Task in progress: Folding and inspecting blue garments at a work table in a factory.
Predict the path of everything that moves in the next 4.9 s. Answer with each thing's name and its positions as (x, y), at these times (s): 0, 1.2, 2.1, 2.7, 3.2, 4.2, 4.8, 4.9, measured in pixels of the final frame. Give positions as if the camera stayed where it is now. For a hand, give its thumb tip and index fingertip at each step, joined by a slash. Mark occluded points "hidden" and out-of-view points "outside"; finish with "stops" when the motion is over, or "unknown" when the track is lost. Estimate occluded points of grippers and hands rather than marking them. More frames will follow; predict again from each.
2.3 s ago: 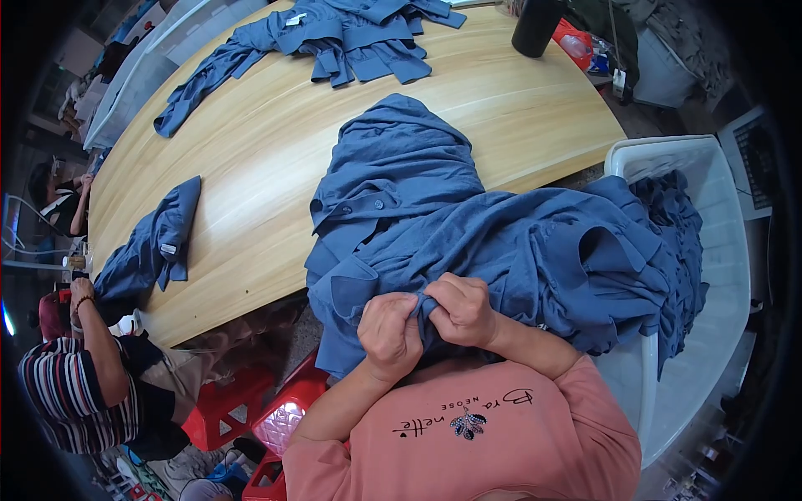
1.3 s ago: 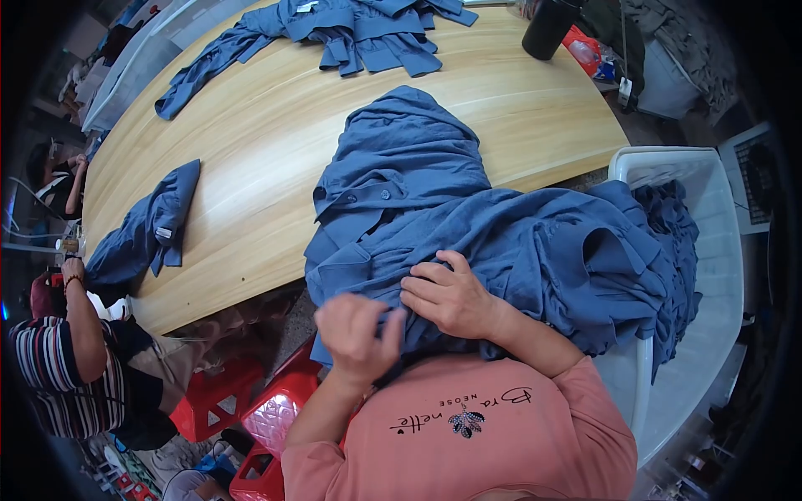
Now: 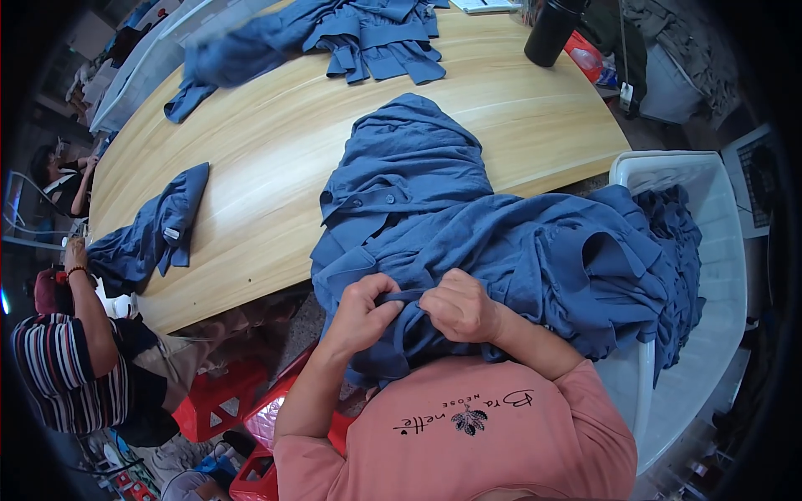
left hand: (397, 303)/(395, 298) (404, 304)/(407, 296) (407, 304)/(411, 298) (376, 307)/(379, 298) (385, 328)/(373, 319) (364, 318)/(356, 311) (375, 314)/(374, 305) (377, 314)/(377, 305)
right hand: (432, 308)/(424, 305) (423, 305)/(417, 297) (425, 300)/(425, 297) (436, 287)/(433, 277) (406, 321)/(401, 316) (404, 330)/(393, 326) (413, 324)/(400, 316) (414, 324)/(401, 317)

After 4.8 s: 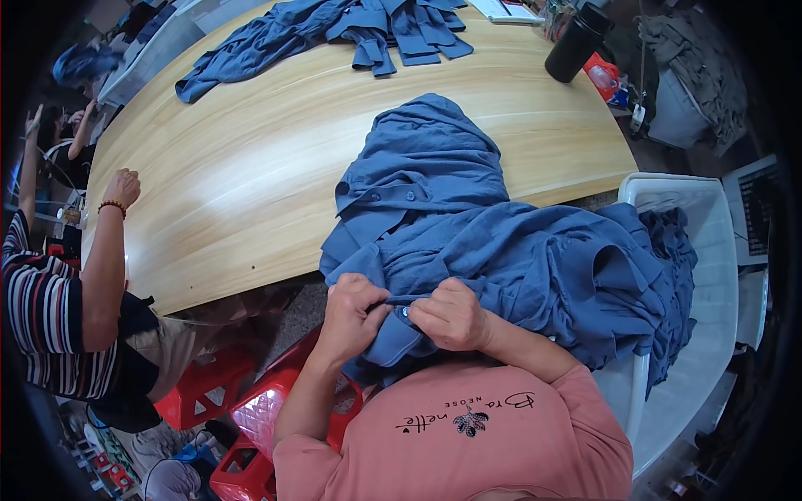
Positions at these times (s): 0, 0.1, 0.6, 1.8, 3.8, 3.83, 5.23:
blue button-up shirt: (474, 263) (474, 265) (473, 266) (473, 265) (578, 266) stops
blue button-up shirt: (425, 154) (425, 154) (425, 154) (425, 154) (420, 228) (419, 226) (420, 242)
left hand: (385, 310)/(385, 300) (386, 310)/(387, 301) (392, 312)/(394, 304) (397, 321)/(402, 312) (408, 185)/(419, 175) (409, 183)/(419, 174) (417, 296)/(424, 287)
right hand: (425, 323)/(414, 313) (426, 322)/(414, 314) (425, 328)/(413, 321) (418, 333)/(414, 324) (427, 206)/(421, 196) (426, 205)/(421, 195) (437, 322)/(426, 319)

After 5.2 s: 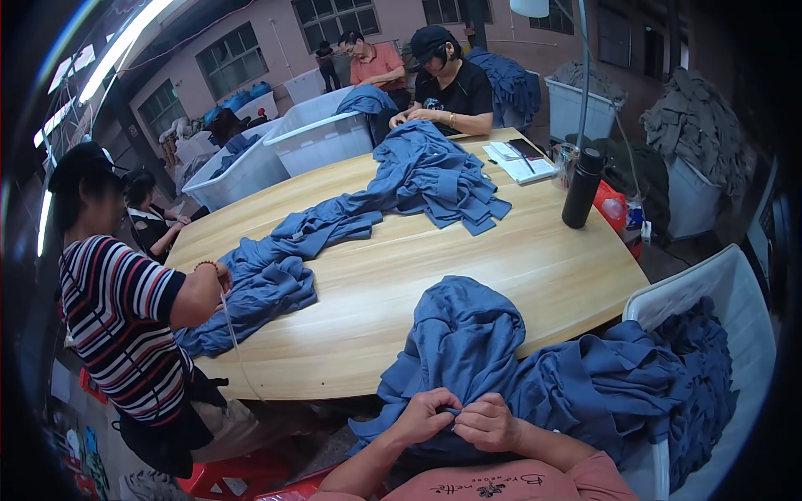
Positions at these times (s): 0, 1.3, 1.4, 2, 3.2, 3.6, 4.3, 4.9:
blue button-up shirt: (454, 373) (453, 372) (452, 372) (452, 369) (455, 369) (453, 368) (453, 379) (456, 401)
left hand: (451, 415)/(457, 409) (454, 408)/(458, 401) (453, 410)/(458, 402) (450, 407)/(453, 399) (441, 388)/(442, 383) (441, 386)/(440, 384) (450, 399)/(452, 398) (449, 421)/(446, 418)
right hand: (464, 432)/(455, 428) (464, 415)/(460, 410) (464, 415)/(460, 411) (464, 405)/(459, 399) (472, 402)/(462, 396) (462, 401)/(455, 396) (469, 420)/(463, 406) (480, 403)/(473, 387)

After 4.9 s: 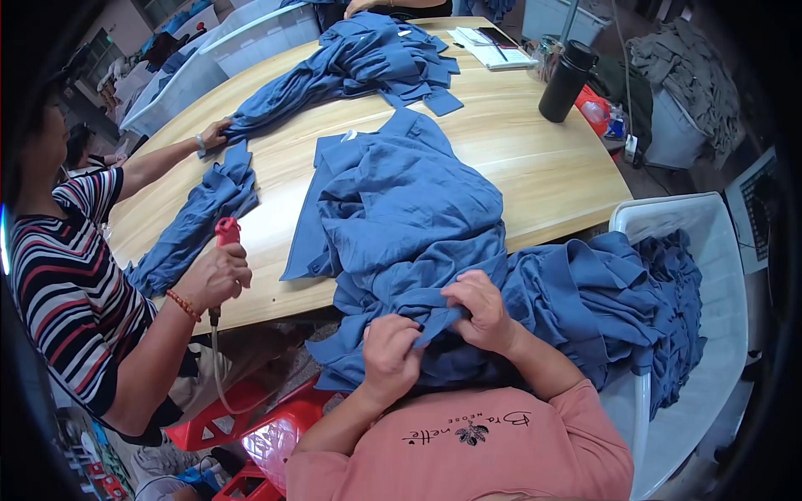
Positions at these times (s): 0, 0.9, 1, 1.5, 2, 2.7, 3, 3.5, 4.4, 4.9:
blue button-up shirt: (426, 316) (424, 332) (425, 332) (424, 339) (423, 342) (407, 349) (410, 336) (410, 342) (415, 339) (404, 350)
left hand: (419, 335)/(415, 333) (427, 314)/(422, 306) (421, 317)/(417, 310) (421, 324)/(423, 315) (422, 332)/(423, 327) (408, 327)/(413, 324) (402, 320)/(407, 318) (412, 323)/(413, 319) (395, 320)/(392, 315) (393, 327)/(391, 319)
right hand: (453, 313)/(444, 295) (443, 331)/(436, 329) (443, 328)/(436, 326) (442, 330)/(440, 328) (443, 333)/(442, 333) (427, 340)/(424, 334) (421, 338)/(419, 331) (420, 323)/(423, 318) (442, 305)/(442, 299) (417, 335)/(413, 331)

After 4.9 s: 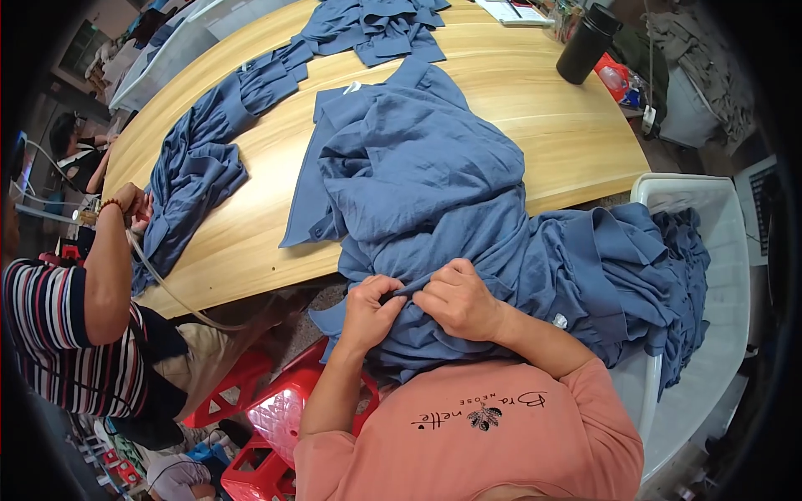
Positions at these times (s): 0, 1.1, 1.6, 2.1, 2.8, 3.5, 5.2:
blue button-up shirt: (414, 323) (420, 324) (432, 312) (436, 304) (550, 220) (634, 273) (634, 273)
blue button-up shirt: (414, 169) (414, 169) (414, 169) (414, 169) (414, 169) (414, 169) (487, 279)
left hand: (402, 298)/(400, 290) (417, 311)/(422, 305) (413, 300)/(416, 294) (424, 292)/(422, 284) unknown
right hand: (429, 308)/(424, 305) (435, 325)/(431, 318) (438, 298)/(429, 290) (441, 289)/(435, 282) (556, 360)/(564, 337) (530, 316)/(542, 264) (527, 357)/(527, 351)

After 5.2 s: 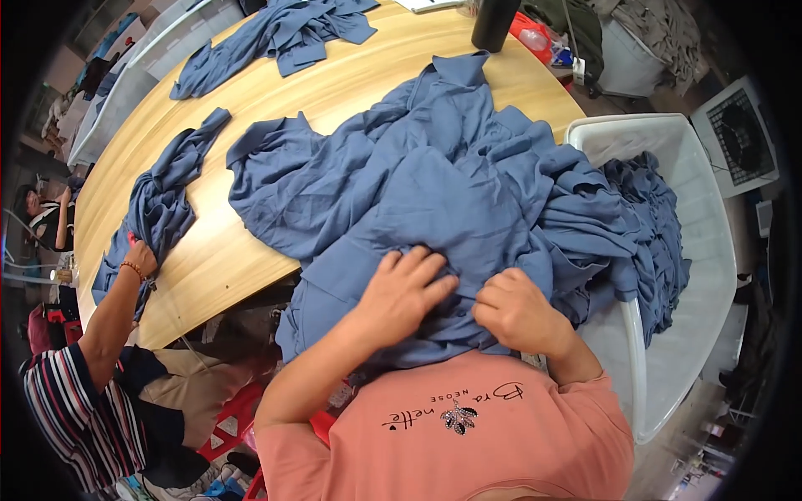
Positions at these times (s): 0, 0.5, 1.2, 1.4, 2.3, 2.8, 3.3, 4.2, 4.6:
blue button-up shirt: (420, 250) (423, 241) (426, 240) (431, 241) (427, 239) (428, 239) (425, 241) (436, 234) (421, 240)
left hand: (431, 302)/(450, 282) (434, 278)/(443, 258) (437, 284)/(453, 275) (449, 296)/(456, 284) (441, 289)/(446, 283) (444, 278)/(446, 281) (439, 279)/(439, 272) (427, 249)/(431, 240) (413, 257)/(412, 248)
right hand: (483, 322)/(482, 317) (470, 310)/(458, 302) (468, 295)/(466, 290) (471, 299)/(471, 293) (456, 307)/(447, 307) (455, 287)/(449, 283) (451, 279)/(449, 275) (478, 223)/(479, 216) (447, 269)/(436, 261)

